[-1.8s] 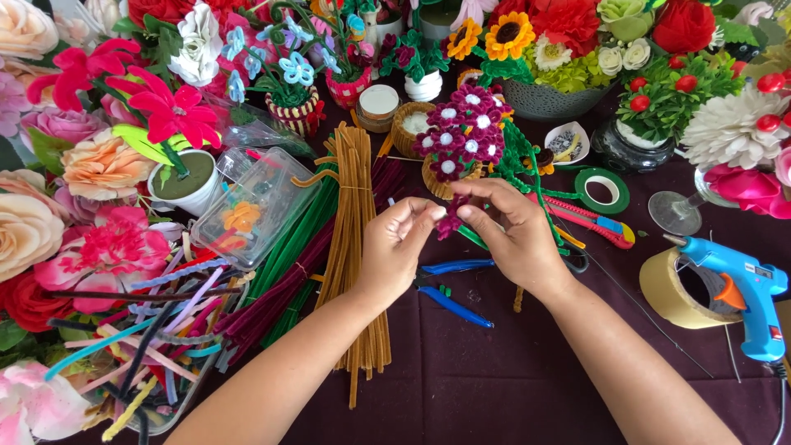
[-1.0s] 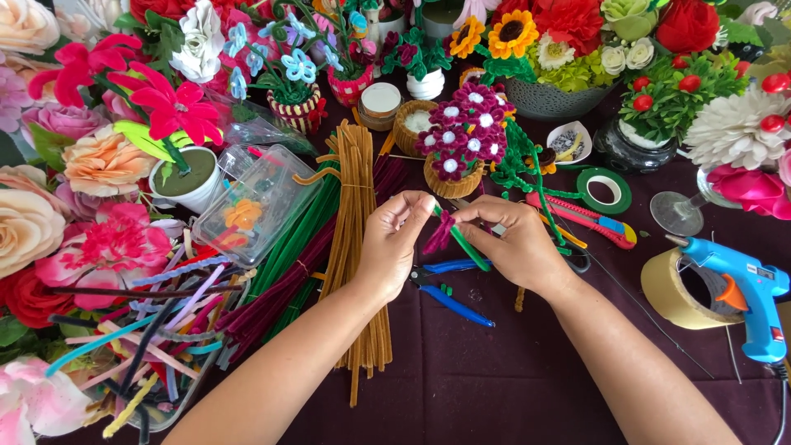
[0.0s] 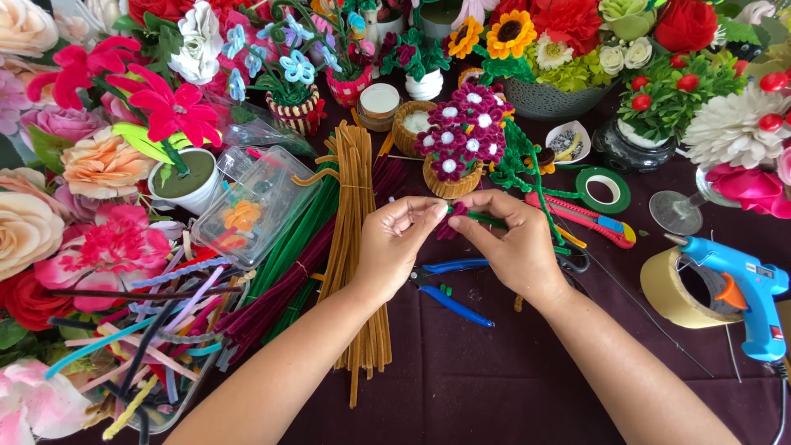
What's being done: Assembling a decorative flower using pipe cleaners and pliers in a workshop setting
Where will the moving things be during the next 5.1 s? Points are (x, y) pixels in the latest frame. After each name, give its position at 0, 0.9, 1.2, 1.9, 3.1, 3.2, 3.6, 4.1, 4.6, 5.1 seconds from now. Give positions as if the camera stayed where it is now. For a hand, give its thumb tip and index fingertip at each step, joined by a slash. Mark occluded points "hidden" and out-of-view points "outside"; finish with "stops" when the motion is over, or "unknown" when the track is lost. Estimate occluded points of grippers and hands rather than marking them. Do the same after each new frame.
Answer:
left hand: (445, 211)/(447, 203) (456, 218)/(465, 219) (443, 212)/(458, 201) (450, 226)/(437, 245) (439, 218)/(435, 241) (439, 216)/(435, 239) (441, 217)/(435, 240) (436, 212)/(436, 235) (437, 216)/(431, 242) (441, 219)/(420, 245)
right hand: (452, 221)/(456, 205) (445, 223)/(452, 213) (454, 215)/(447, 205) (471, 228)/(436, 194) (450, 225)/(449, 210) (454, 222)/(452, 214) (454, 216)/(450, 217) (455, 217)/(449, 213) (449, 227)/(421, 201) (451, 219)/(447, 210)

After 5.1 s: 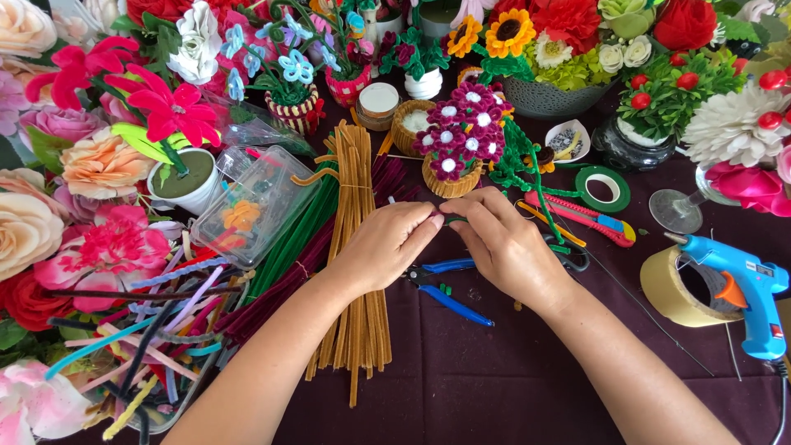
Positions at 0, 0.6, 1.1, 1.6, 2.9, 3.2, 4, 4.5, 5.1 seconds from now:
magenta pipe cleaner flower with green stem: (445, 219) (441, 222) (445, 223) (440, 207) (447, 226) (449, 236) (448, 232) (442, 222) (451, 223)
left hand: (440, 217)/(420, 244) (439, 225)/(424, 251) (451, 232)/(449, 220) (426, 216)/(427, 223) (440, 229)/(438, 262) (441, 241)/(447, 262) (438, 239)/(433, 254) (430, 219)/(429, 246) (441, 228)/(443, 248)
right hand: (450, 218)/(446, 208) (453, 221)/(444, 220) (464, 215)/(446, 210) (465, 208)/(458, 202) (455, 224)/(455, 226) (461, 234)/(459, 233) (458, 228)/(459, 230) (455, 223)/(450, 218) (454, 222)/(448, 230)

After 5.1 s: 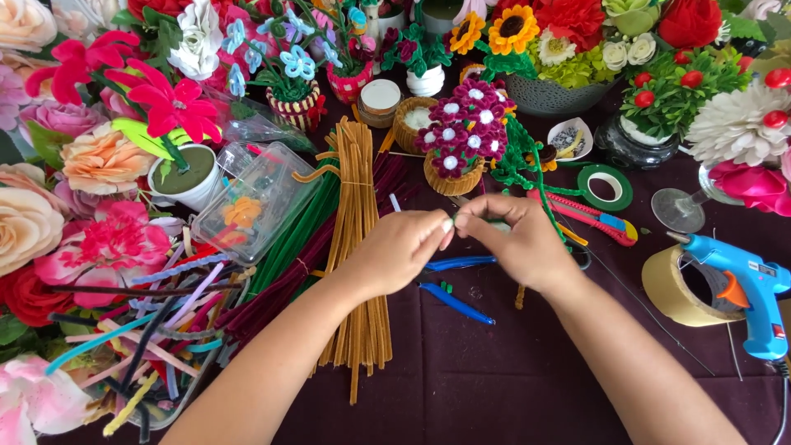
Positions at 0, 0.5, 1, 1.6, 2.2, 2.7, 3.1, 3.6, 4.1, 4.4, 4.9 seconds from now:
magenta pipe cleaner flower with green stem: (452, 222) (445, 226) (455, 239) (435, 193) (445, 195) (448, 199) (436, 194) (458, 214) (453, 212) stops
left hand: (443, 228)/(444, 248) (434, 231)/(434, 248) (445, 238)/(436, 244) (456, 215)/(457, 210) (443, 211)/(447, 210) (448, 216)/(452, 219) (443, 207)/(446, 215) (458, 222)/(459, 228) (454, 217)/(453, 226) stops
right hand: (455, 222)/(450, 230) (451, 227)/(449, 226) (458, 242)/(456, 253) (450, 218)/(454, 205) (468, 202)/(471, 185) (466, 210)/(473, 204) (459, 227)/(468, 233) (479, 202)/(479, 181) (476, 202)/(478, 198) (478, 204)/(471, 201) (477, 203)/(464, 196)

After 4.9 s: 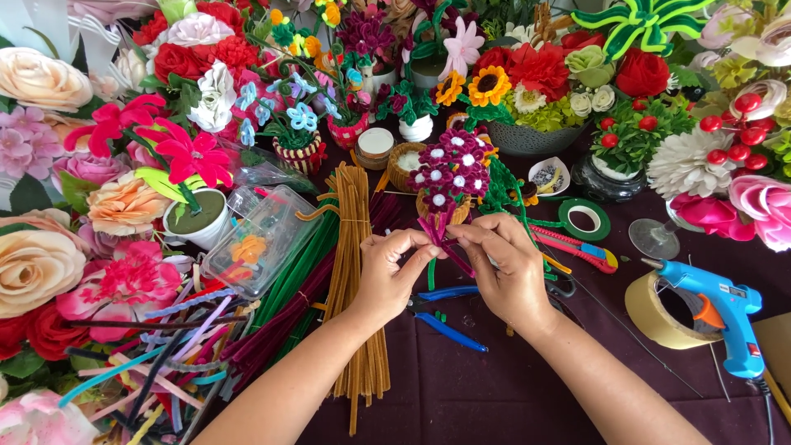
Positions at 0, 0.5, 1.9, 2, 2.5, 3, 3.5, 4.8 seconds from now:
left hand: (442, 244)/(442, 252) (436, 242)/(436, 249) (440, 251)/(443, 250) (441, 253)/(442, 254) (446, 259)/(447, 261) (440, 254)/(443, 258) stops
right hand: (463, 233)/(451, 227) (461, 246)/(441, 227) (441, 254)/(440, 252) (444, 251)/(454, 235) (445, 250)/(458, 252) (447, 255)/(450, 258) (440, 262)/(450, 264) (443, 252)/(443, 241)

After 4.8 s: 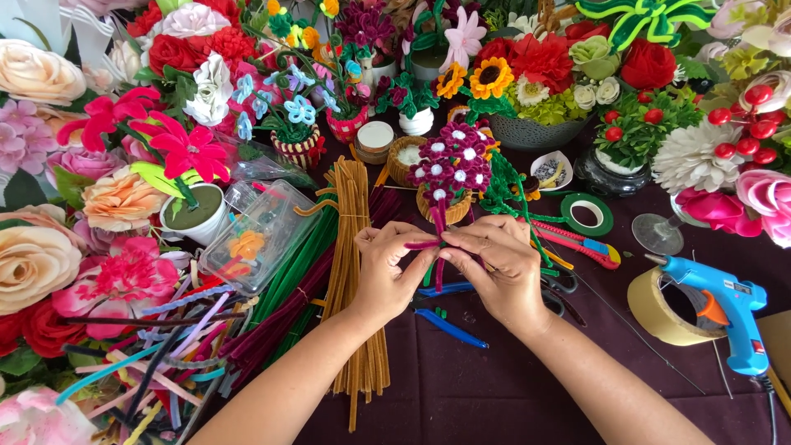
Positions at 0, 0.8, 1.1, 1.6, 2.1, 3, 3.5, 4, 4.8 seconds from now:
magenta pipe cleaner flower with green stem: (440, 242) (441, 242) (430, 231) (428, 229) (434, 232) (425, 228) (422, 227) (416, 225) (424, 230)
left hand: (435, 248)/(438, 247) (456, 252)/(460, 246) (437, 236)/(438, 228) (428, 228)/(433, 219) (436, 236)/(440, 227) (427, 229)/(431, 226) (422, 227)/(424, 223) (415, 226)/(417, 221) (426, 233)/(426, 224)
right hand: (443, 248)/(443, 237) (451, 244)/(452, 232) (454, 236)/(454, 235) (457, 239)/(453, 242) (462, 229)/(461, 232) (455, 236)/(461, 212) (441, 254)/(439, 260) (442, 254)/(455, 248) (459, 234)/(458, 242)

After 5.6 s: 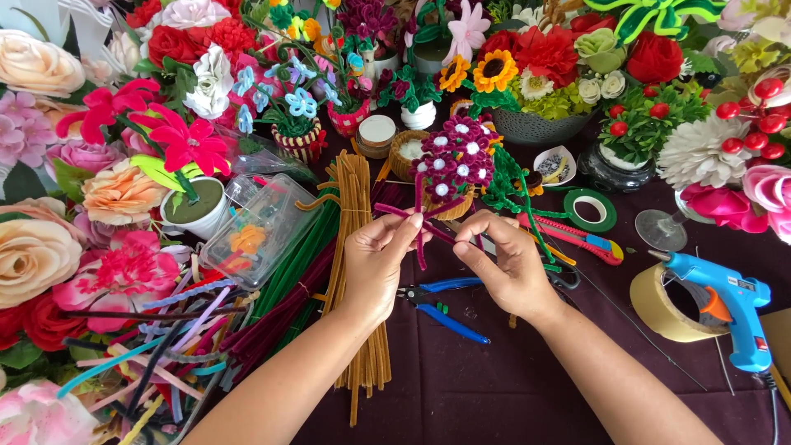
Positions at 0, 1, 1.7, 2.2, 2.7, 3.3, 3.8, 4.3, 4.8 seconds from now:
magenta pipe cleaner flower with green stem: (421, 221) (443, 240) (444, 243) (448, 245) (446, 239) (450, 243) (443, 237) (448, 241) (451, 250)
left hand: (422, 220)/(423, 212) (447, 238)/(447, 237) (441, 232)/(447, 235) (450, 246)/(455, 239) (446, 241)/(449, 232) (452, 248)/(454, 240) (447, 239)/(450, 235) (449, 247)/(452, 240) (451, 251)/(456, 246)
right hand: (453, 245)/(456, 246) (468, 234)/(451, 234) (453, 255)/(456, 253) (453, 255)/(460, 250) (457, 236)/(456, 231) (453, 252)/(449, 239) (456, 241)/(454, 236) (460, 247)/(455, 253) (465, 250)/(461, 254)

